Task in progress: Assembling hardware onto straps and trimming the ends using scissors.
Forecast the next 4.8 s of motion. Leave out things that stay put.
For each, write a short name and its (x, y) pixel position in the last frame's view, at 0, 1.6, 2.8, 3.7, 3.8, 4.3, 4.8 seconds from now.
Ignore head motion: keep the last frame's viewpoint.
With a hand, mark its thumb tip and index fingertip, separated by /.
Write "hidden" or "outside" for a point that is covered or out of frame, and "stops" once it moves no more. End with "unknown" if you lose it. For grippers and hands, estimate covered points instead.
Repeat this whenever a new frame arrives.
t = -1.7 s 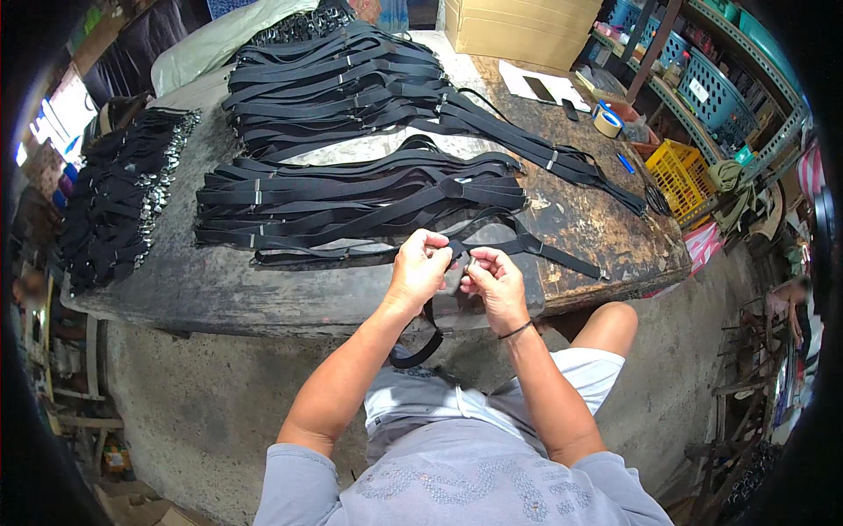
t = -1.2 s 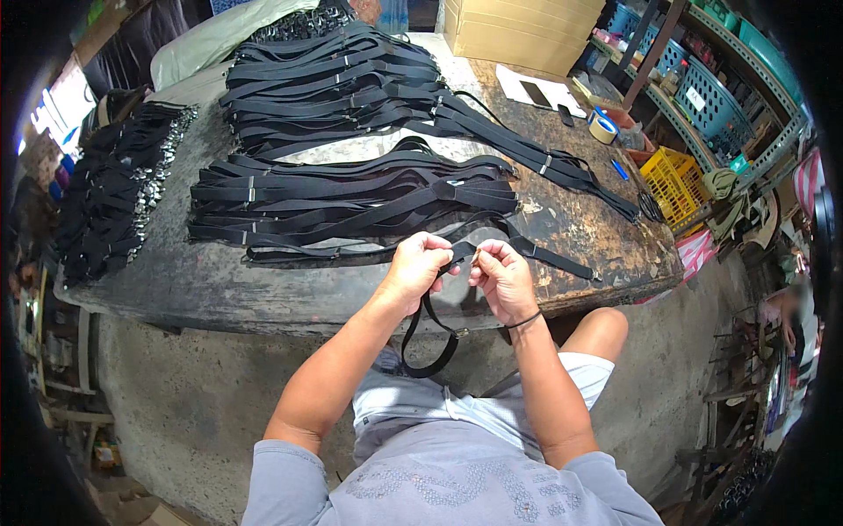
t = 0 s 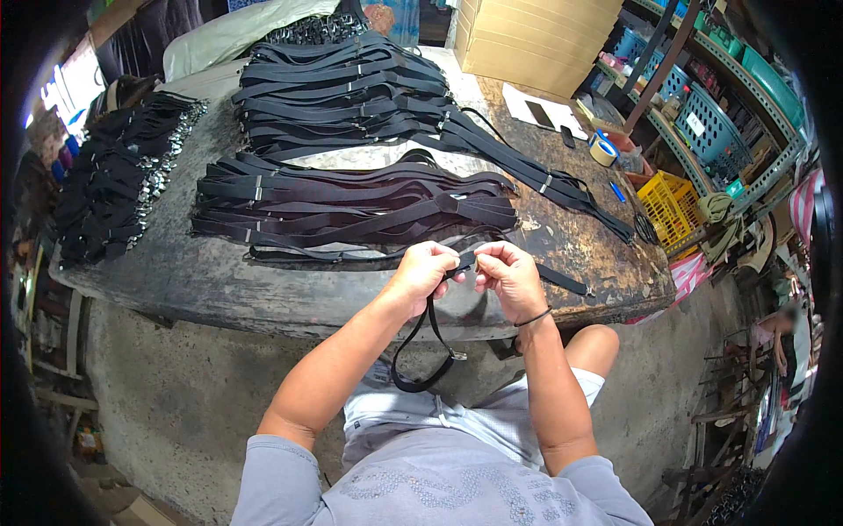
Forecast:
black Y-shaped suspender strap: (464, 262) (460, 265) (497, 269) (526, 268) (524, 269) (516, 271) (510, 255)
left hand: (458, 257)/(457, 257) (458, 256)/(460, 255) (483, 282)/(483, 270) (510, 289)/(511, 276) (509, 290)/(510, 278) (500, 283)/(496, 271) (469, 279)/(465, 271)
right hand: (482, 254)/(478, 253) (467, 247)/(465, 245) (516, 281)/(514, 267) (520, 296)/(527, 289) (524, 292)/(529, 289) (540, 271)/(539, 260) (589, 256)/(591, 252)

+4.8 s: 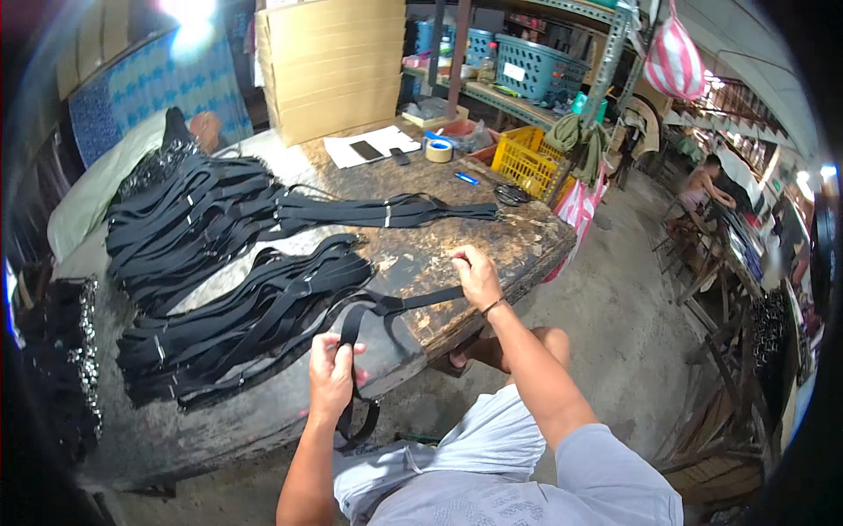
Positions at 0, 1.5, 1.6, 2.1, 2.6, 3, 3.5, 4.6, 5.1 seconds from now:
black Y-shaped suspender strap: (375, 304) (383, 306) (383, 305) (379, 308) (409, 307) (416, 305) (394, 308) (377, 319) (380, 316)
left hand: (347, 345)/(342, 340) (379, 346)/(371, 338) (379, 347)/(370, 339) (382, 341)/(387, 348) (350, 294)/(366, 303) (339, 276)/(352, 276) (297, 280)/(311, 279) (334, 370)/(335, 381) (330, 375)/(332, 373)
right hand: (454, 260)/(455, 255) (390, 341)/(382, 329) (391, 341)/(386, 331) (393, 328)/(390, 320) (402, 378)/(392, 373) (407, 391)/(398, 374) (417, 415)/(419, 409) (400, 331)/(394, 304) (397, 330)/(393, 302)

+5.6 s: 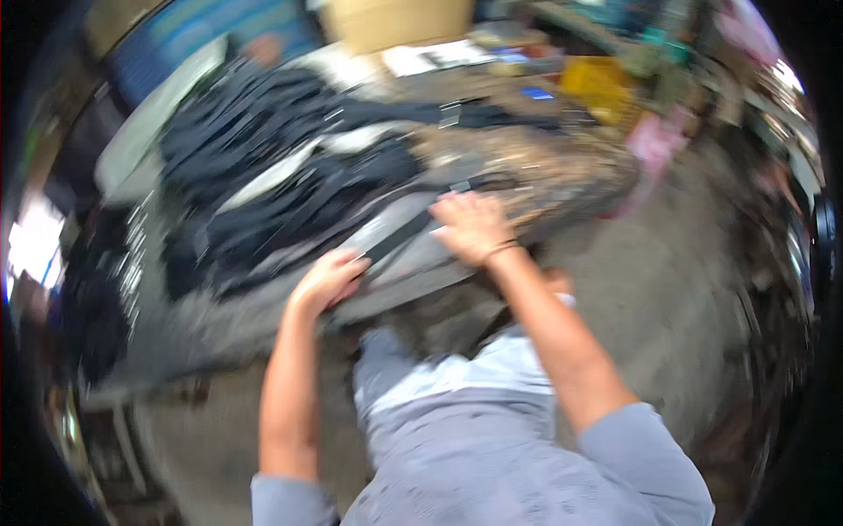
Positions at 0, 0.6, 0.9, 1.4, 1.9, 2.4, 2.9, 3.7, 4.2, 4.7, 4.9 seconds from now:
black Y-shaped suspender strap: (419, 222) (412, 210) (419, 196) (423, 196) (424, 198) (421, 196) (423, 191) (431, 188) (422, 192) (415, 194) (417, 197)
left hand: (360, 267)/(358, 275) (339, 268)/(338, 274) (345, 266)/(341, 270) (357, 267)/(352, 269) (363, 267)/(354, 268) (365, 266)/(357, 269) (366, 270)/(360, 263) (381, 250)/(376, 242) (375, 243)/(373, 238) stops
right hand: (433, 234)/(434, 206) (404, 239)/(408, 212) (366, 257)/(364, 240) (364, 266)/(363, 266) (354, 268)/(360, 269) (354, 265)/(356, 264) (350, 261)/(355, 257) (447, 269)/(456, 251) (477, 309)/(491, 295) (445, 289)/(450, 277) (378, 254)/(380, 253)

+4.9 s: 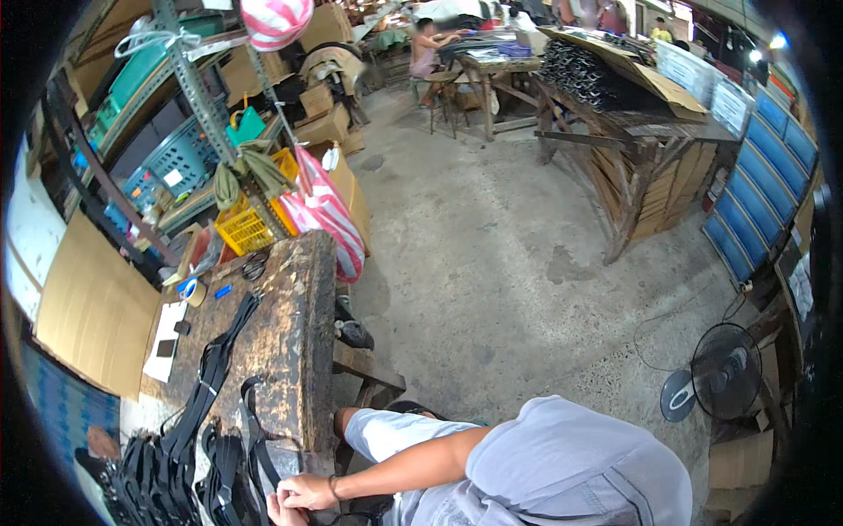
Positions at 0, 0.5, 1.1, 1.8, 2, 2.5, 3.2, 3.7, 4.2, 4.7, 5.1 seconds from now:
black Y-shaped suspender strap: (258, 443) (251, 453) (251, 452) (292, 448) (302, 457) (303, 460) (268, 428) (250, 435) (253, 433) (259, 439) (258, 431)
green-handled scissors: hidden hidden hidden (166, 204) (166, 204) (168, 196) (206, 284) (249, 366) (272, 448) (291, 420) (371, 422)
left hand: (280, 491)/(283, 490) (271, 491)/(279, 493) (281, 492)/(289, 493) (311, 504)/(321, 508) (316, 509)/(325, 512) (311, 507)/(321, 510) (295, 492)/(305, 497) (286, 479)/(285, 480) (298, 478)/(293, 476) (297, 486)/(299, 491) (293, 486)/(291, 487)
right hand: (286, 500)/(289, 495) (282, 497)/(287, 498) (352, 436)/(354, 435) (227, 231)/(238, 234) (178, 211)/(189, 206) (169, 193)/(175, 186) (239, 270)/(231, 280) (295, 332)/(289, 366) (299, 446)/(287, 430) (303, 435)/(308, 418) (370, 432)/(386, 430)

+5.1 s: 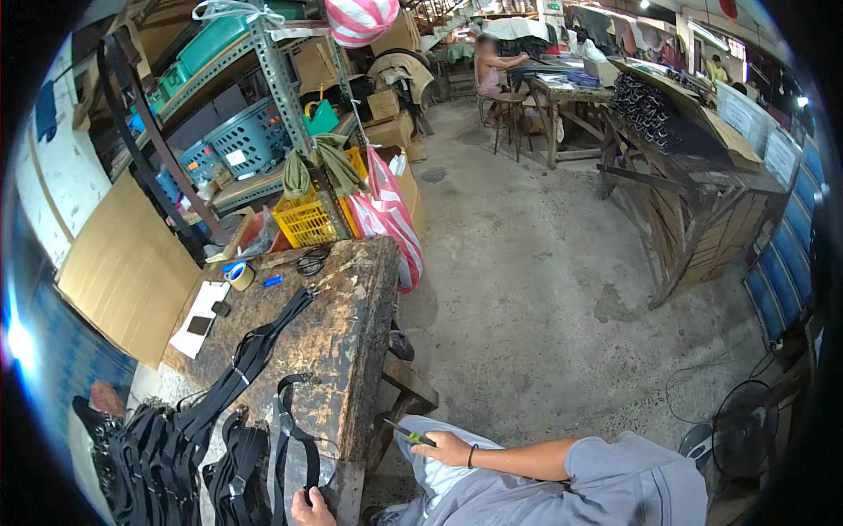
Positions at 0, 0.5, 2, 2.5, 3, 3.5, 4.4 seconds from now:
green-handled scissors: (412, 437) (395, 447) (401, 441) (402, 439) (404, 439) (419, 422) (329, 427)
right hand: (409, 447)/(423, 446) (396, 459)/(415, 459) (403, 455)/(422, 453) (403, 452)/(423, 452) (404, 453)/(424, 452) (418, 436)/(430, 440) (353, 434)/(353, 411)

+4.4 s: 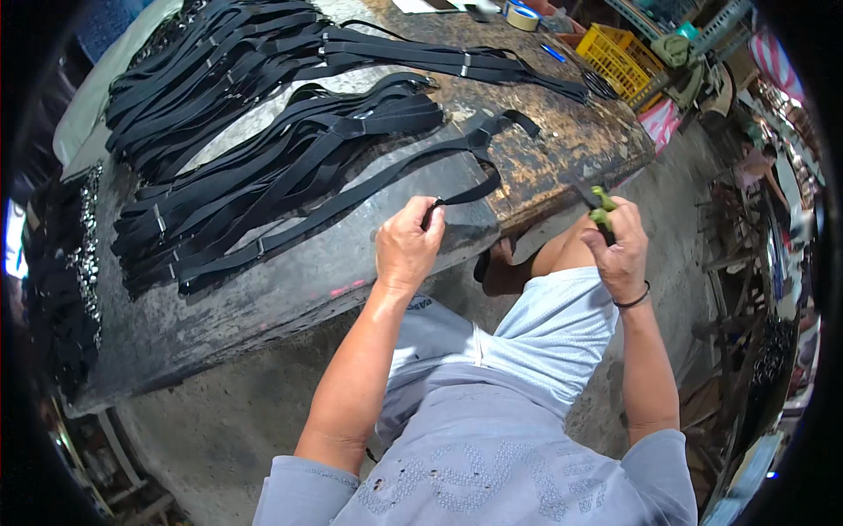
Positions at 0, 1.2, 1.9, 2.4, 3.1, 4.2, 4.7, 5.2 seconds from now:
green-handled scissors: (597, 206) (493, 187) (494, 195) (487, 200) stops
right hand: (579, 232)/(596, 218) (503, 210)/(517, 193) (499, 225)/(512, 202) stops

